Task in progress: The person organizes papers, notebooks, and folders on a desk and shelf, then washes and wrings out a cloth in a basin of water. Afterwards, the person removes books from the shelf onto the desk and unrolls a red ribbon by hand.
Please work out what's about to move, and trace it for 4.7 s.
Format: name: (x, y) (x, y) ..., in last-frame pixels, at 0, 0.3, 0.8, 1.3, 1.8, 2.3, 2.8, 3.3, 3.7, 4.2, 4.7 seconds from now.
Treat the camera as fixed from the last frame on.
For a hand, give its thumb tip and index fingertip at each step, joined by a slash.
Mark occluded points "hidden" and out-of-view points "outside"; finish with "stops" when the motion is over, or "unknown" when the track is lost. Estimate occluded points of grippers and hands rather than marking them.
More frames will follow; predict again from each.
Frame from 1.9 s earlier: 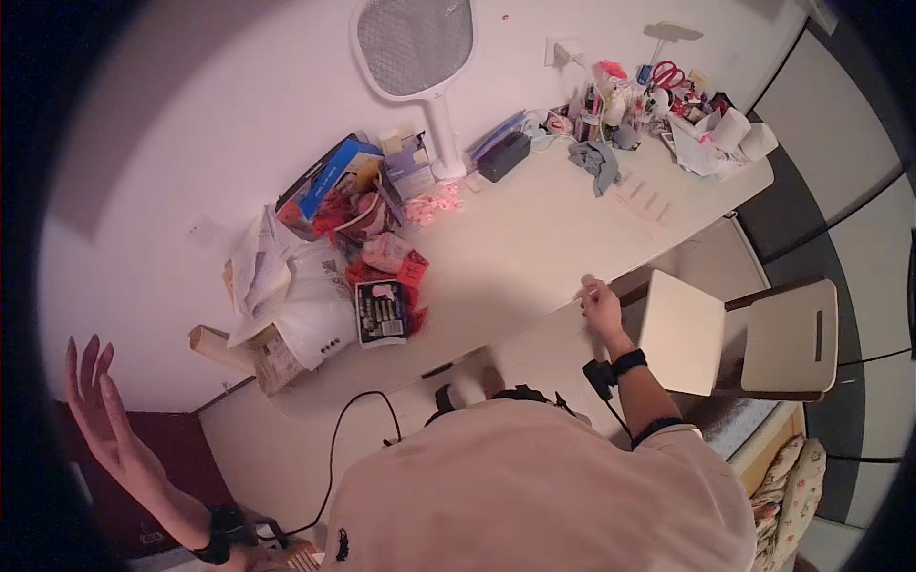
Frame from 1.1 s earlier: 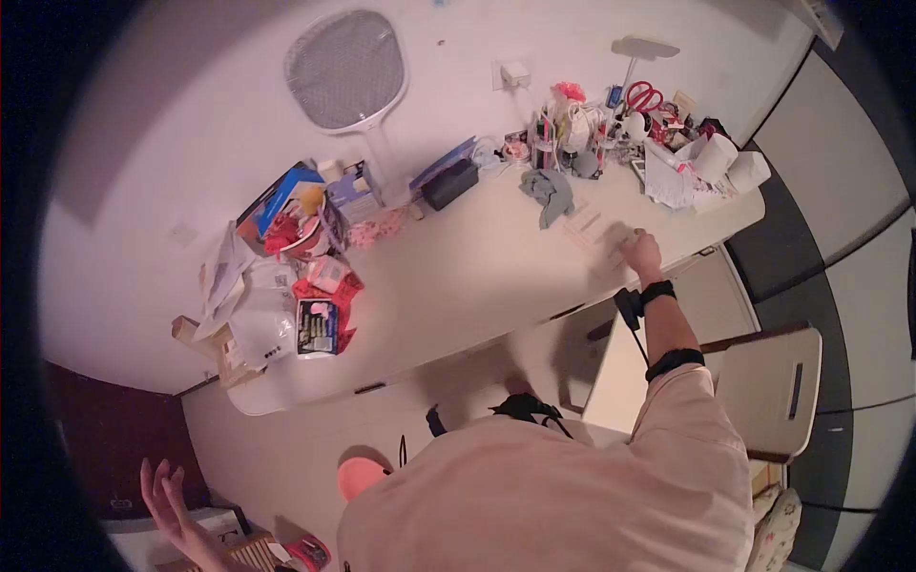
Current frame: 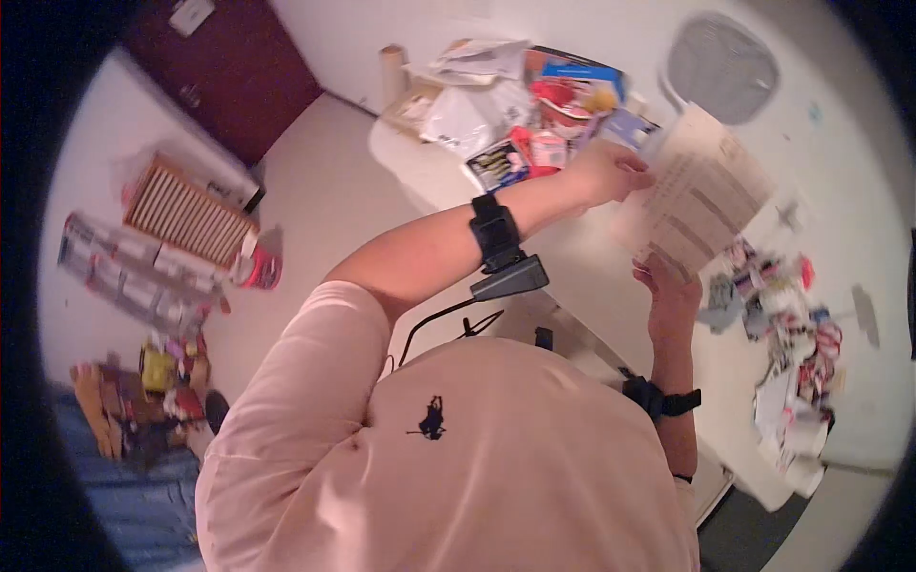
beige test paper with printed table: (696, 193) (634, 157) (642, 163) (587, 185) (561, 188) (563, 193) (557, 195) (551, 199) (542, 178) (545, 181) (566, 212)
left hand: (651, 181)/(640, 170) (583, 151)/(583, 132) (589, 153)/(590, 133) (566, 142)/(569, 143) (546, 135)/(542, 143) (546, 143)/(539, 151) (545, 144)/(542, 152) (537, 144)/(528, 154) (521, 119)/(521, 128) (513, 112)/(509, 123) (509, 137)/(481, 136)
right hand: (655, 255)/(657, 241) (603, 215)/(608, 204) (602, 218)/(606, 210) (672, 179)/(695, 153) (627, 191)/(630, 172) (630, 196)/(632, 176) (625, 200)/(624, 188) (621, 201)/(617, 194) (609, 215)/(606, 213) (608, 218)/(612, 214) (624, 211)/(620, 209)

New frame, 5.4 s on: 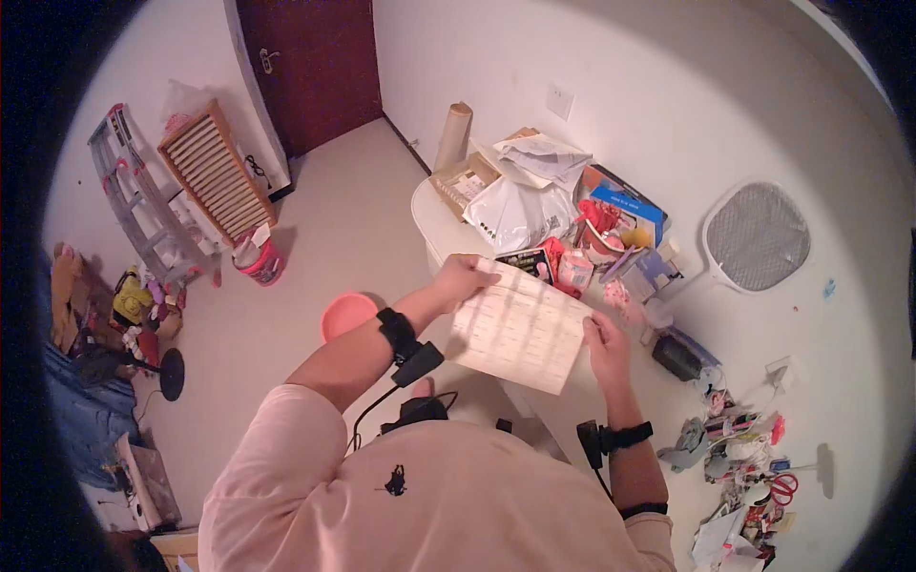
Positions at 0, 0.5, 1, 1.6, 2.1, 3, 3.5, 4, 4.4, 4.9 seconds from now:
beige test paper with printed table: (518, 326) (451, 225) (429, 125) hidden hidden (530, 88) hidden hidden hidden hidden
creased white printed sheet: (545, 157) (545, 157) (480, 158) (432, 216) (386, 189) (497, 85) hidden hidden hidden hidden
cream pages of printed text: hidden hidden hidden (536, 134) (524, 152) (471, 147) (518, 164) (520, 159) (517, 169) (507, 159)
left hand: (496, 279)/(497, 272) (435, 208)/(449, 196) (419, 142)/(427, 134) (407, 174)/(412, 172) (358, 151)/(360, 154) (451, 98)/(459, 97) (521, 132)/(522, 119) (534, 172)/(546, 155) (531, 144)/(538, 129) (501, 155)/(502, 138)
right hand: (584, 325)/(583, 319) (543, 175)/(542, 162) (541, 118)/(531, 116) (544, 156)/(557, 160) (546, 137)/(554, 144) (518, 151)/(521, 150) (535, 182)/(554, 166) (514, 199)/(524, 184) (607, 351)/(623, 346) (687, 447)/(703, 442)

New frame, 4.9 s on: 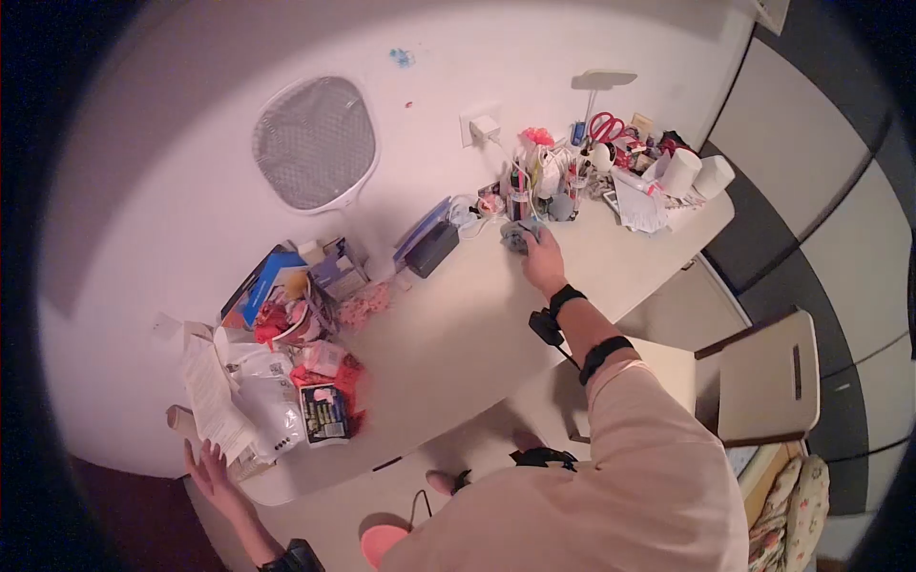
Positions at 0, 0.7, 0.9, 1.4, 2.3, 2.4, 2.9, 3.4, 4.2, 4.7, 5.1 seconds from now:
grey cleaning cloth: (521, 235) (525, 297) (524, 278) (628, 248) (391, 391) (416, 421) (394, 375) (407, 365) (595, 293) (370, 466) (291, 472)
left hand: (201, 449)/(187, 436) (272, 454)/(240, 442) (284, 456)/(256, 444) (280, 483)/(261, 472) outside/(287, 568) outside/(287, 566) (310, 560)/(297, 549) (316, 557)/(304, 546) (308, 478)/(295, 465) (316, 568)/(309, 561) outside
right hand: (529, 251)/(527, 231) (538, 302)/(536, 292) (525, 283)/(527, 265) (616, 258)/(620, 243) (412, 399)/(391, 394) (439, 421)/(416, 422) (405, 388)/(396, 379) (414, 389)/(402, 380) (588, 296)/(584, 290) (373, 468)/(361, 459) (293, 483)/(290, 475)

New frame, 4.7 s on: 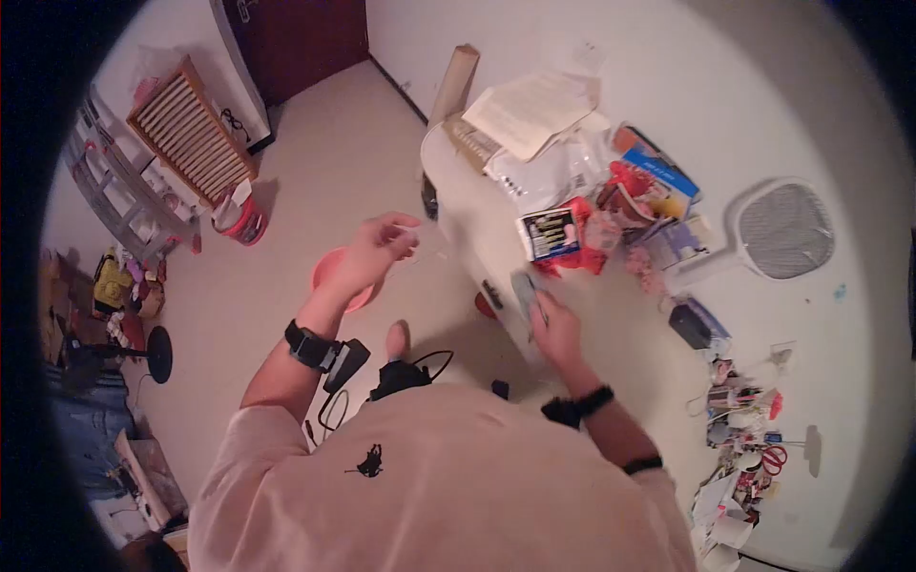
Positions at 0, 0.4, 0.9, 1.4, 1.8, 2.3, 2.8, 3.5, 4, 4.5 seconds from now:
grey cleaning cloth: (525, 293) (470, 190) (475, 219) (483, 218) (435, 153) (470, 227) (430, 155) (315, 244) (324, 268) (331, 277)
left hand: (413, 231)/(418, 222) (309, 176)/(314, 175) (337, 161)/(341, 162) (320, 177)/(324, 178) (338, 176)/(341, 177) (399, 153)/(398, 156) (381, 183)/(381, 188) (269, 272)/(274, 277) (300, 287)/(304, 291) (321, 275)/(324, 280)
right hand: (537, 302)/(541, 288) (465, 196)/(472, 193) (473, 224)/(476, 211) (476, 221)/(477, 210) (427, 161)/(431, 161) (466, 233)/(468, 220) (424, 163)/(428, 163) (304, 228)/(310, 230) (332, 254)/(329, 243) (338, 274)/(334, 273)

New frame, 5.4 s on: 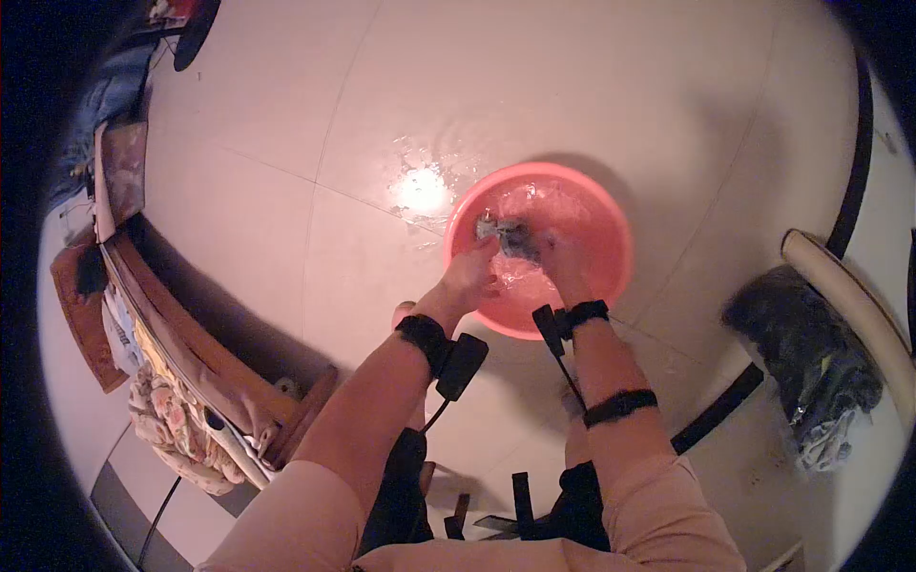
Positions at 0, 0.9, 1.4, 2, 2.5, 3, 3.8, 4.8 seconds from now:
grey cleaning cloth: (510, 237) (520, 295) (529, 360) (539, 487) outside outside hidden outside
left hand: (496, 237)/(501, 240) (510, 239)/(543, 272) (547, 392)/(545, 373) (538, 469)/(536, 441) outside outside unknown
right hand: (528, 230)/(519, 236) (523, 252)/(516, 246) (536, 299)/(534, 265) (553, 377)/(539, 356) outside outside unknown

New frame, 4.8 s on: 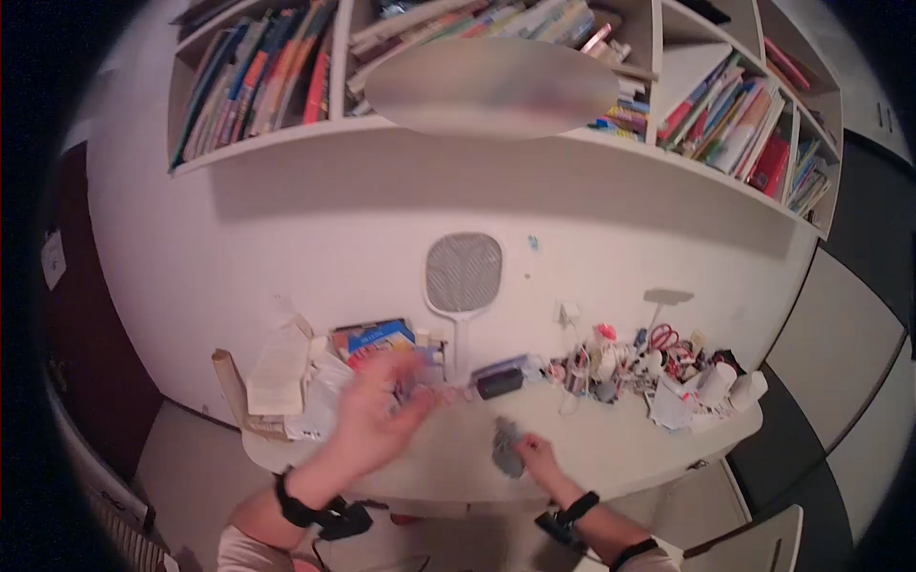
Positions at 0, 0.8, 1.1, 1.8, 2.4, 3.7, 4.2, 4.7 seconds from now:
grey cleaning cloth: (507, 448) (565, 436) stops
small bunch of little books: (634, 94) (634, 94) (634, 94) (634, 94) (585, 60) hidden (626, 424) (636, 454)
right hand: (512, 445)/(514, 442) (644, 341)/(643, 333) (624, 324)/(621, 316) (608, 95)/(605, 36) (579, 99)/(590, 36) (691, 126)/(696, 105) (622, 433)/(633, 427) (598, 346)/(613, 318)

